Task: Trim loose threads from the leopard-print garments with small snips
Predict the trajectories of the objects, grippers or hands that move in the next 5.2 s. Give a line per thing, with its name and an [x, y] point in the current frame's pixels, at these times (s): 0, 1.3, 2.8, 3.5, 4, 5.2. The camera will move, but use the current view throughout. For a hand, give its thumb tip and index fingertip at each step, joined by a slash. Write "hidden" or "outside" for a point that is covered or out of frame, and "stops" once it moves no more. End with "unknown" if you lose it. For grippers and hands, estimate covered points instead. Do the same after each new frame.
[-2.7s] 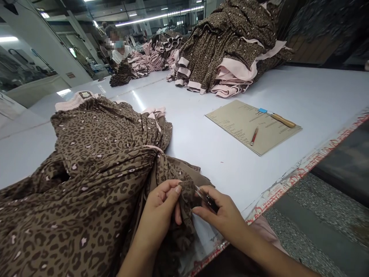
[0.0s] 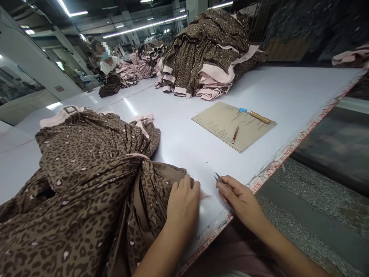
small black thread snips: [224, 183] [193, 171] [194, 178] [196, 204] [199, 203] [198, 195]
left hand: [193, 188]/[196, 190] [125, 174]/[117, 198] [179, 198]/[185, 203] [179, 201]/[183, 207] [181, 200]/[187, 203] [173, 203]/[177, 202]
right hand: [218, 182]/[219, 191] [184, 176]/[190, 182] [182, 179]/[186, 187] [192, 207]/[198, 210] [197, 207]/[204, 214] [191, 196]/[197, 208]

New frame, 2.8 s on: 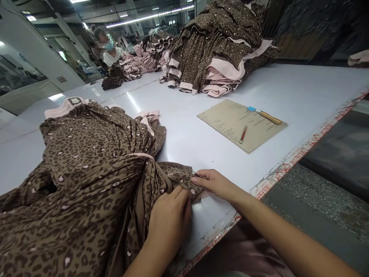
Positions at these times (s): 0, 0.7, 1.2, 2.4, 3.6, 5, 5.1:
small black thread snips: [201, 177] [202, 203] [205, 203] [207, 195] [200, 195] [204, 200] [202, 201]
left hand: [185, 197]/[191, 202] [185, 199]/[189, 205] [188, 199]/[193, 202] [180, 201]/[184, 201] [180, 200]/[188, 201] [179, 202]/[184, 200] [180, 200]/[183, 197]
right hand: [189, 177]/[192, 185] [198, 206]/[203, 210] [203, 206]/[210, 214] [199, 196]/[205, 208] [194, 196]/[207, 212] [195, 201]/[199, 212] [195, 205]/[199, 212]

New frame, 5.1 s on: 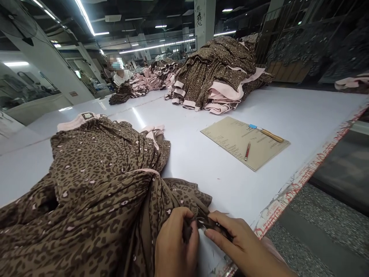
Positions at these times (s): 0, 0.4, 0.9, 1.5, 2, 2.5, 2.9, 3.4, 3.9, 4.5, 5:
small black thread snips: [213, 225] [209, 221] [208, 217] [207, 219] [229, 189] [212, 195] [211, 204] [219, 215] [217, 216] [219, 230] [210, 225]
tied bundle of leopard-print garments: [101, 199] [101, 198] [101, 200] [102, 199] [103, 200] [100, 204] [100, 206] [101, 203] [103, 202] [103, 201] [101, 204]
left hand: [189, 223]/[192, 219] [191, 219]/[193, 218] [190, 216]/[190, 215] [191, 218]/[194, 219] [188, 225]/[196, 227] [153, 206]/[143, 220] [197, 229]/[205, 223] [189, 234]/[198, 227] [189, 234]/[197, 231] [191, 233]/[196, 229] [187, 220]/[190, 213]
right hand: [206, 229]/[210, 238] [201, 219]/[206, 235] [198, 216]/[202, 229] [201, 220]/[201, 224] [224, 191]/[226, 201] [206, 198]/[208, 205] [202, 206]/[207, 218] [206, 216]/[208, 224] [206, 216]/[211, 230] [208, 228]/[211, 240] [198, 224]/[197, 224]

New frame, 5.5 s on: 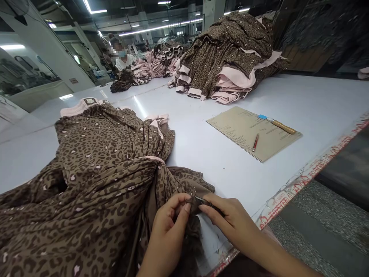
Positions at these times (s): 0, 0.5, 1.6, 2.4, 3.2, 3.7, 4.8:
small black thread snips: [208, 204] [208, 206] [215, 213] [216, 217] [212, 215] [237, 189] [217, 188]
left hand: [193, 202]/[193, 196] [191, 203]/[194, 199] [195, 207]/[197, 211] [196, 208]/[200, 213] [196, 207]/[199, 213] [198, 218]/[203, 224] [195, 215]/[187, 220]
right hand: [201, 204]/[208, 218] [199, 209]/[200, 214] [206, 215]/[204, 218] [205, 215]/[208, 224] [205, 217]/[206, 218] [230, 190]/[231, 201] [207, 193]/[213, 200]

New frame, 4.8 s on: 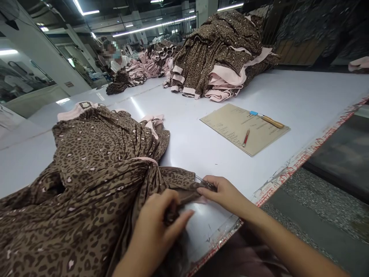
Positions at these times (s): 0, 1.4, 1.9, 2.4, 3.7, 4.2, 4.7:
small black thread snips: [206, 183] [203, 199] [203, 198] [203, 194] [195, 174] [195, 179] [195, 196]
tied bundle of leopard-print garments: [102, 188] [100, 187] [100, 187] [101, 186] [100, 189] [97, 195] [95, 197]
left hand: [184, 208]/[175, 213] [180, 202]/[185, 197] [179, 202]/[185, 195] [182, 201]/[187, 192] [184, 200]/[180, 213] [180, 211]/[176, 205] [175, 208]/[179, 204]
right hand: [197, 188]/[203, 195] [194, 200]/[197, 209] [194, 199]/[195, 208] [196, 196]/[202, 208] [188, 177]/[191, 173] [185, 180]/[195, 189] [185, 197]/[187, 204]

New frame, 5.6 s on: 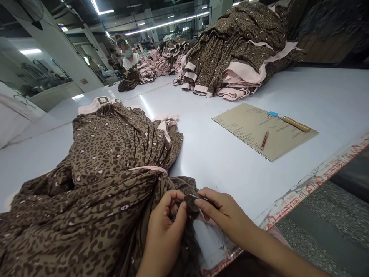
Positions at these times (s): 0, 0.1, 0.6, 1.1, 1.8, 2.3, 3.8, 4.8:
small black thread snips: [205, 201] [202, 198] [213, 183] [204, 179] [211, 164] [205, 180] [208, 209] [209, 210]
left hand: [184, 202]/[185, 199] [186, 201]/[185, 198] [179, 196]/[177, 195] [184, 200]/[183, 196] [167, 194]/[167, 187] [174, 211]/[189, 203] [187, 211]/[195, 211] [187, 217]/[193, 213]
right hand: [196, 198]/[202, 212] [194, 196]/[200, 213] [202, 184]/[206, 178] [194, 178]/[192, 187] [203, 173]/[202, 175] [195, 187]/[202, 196] [199, 210]/[207, 224] [200, 212]/[215, 229]

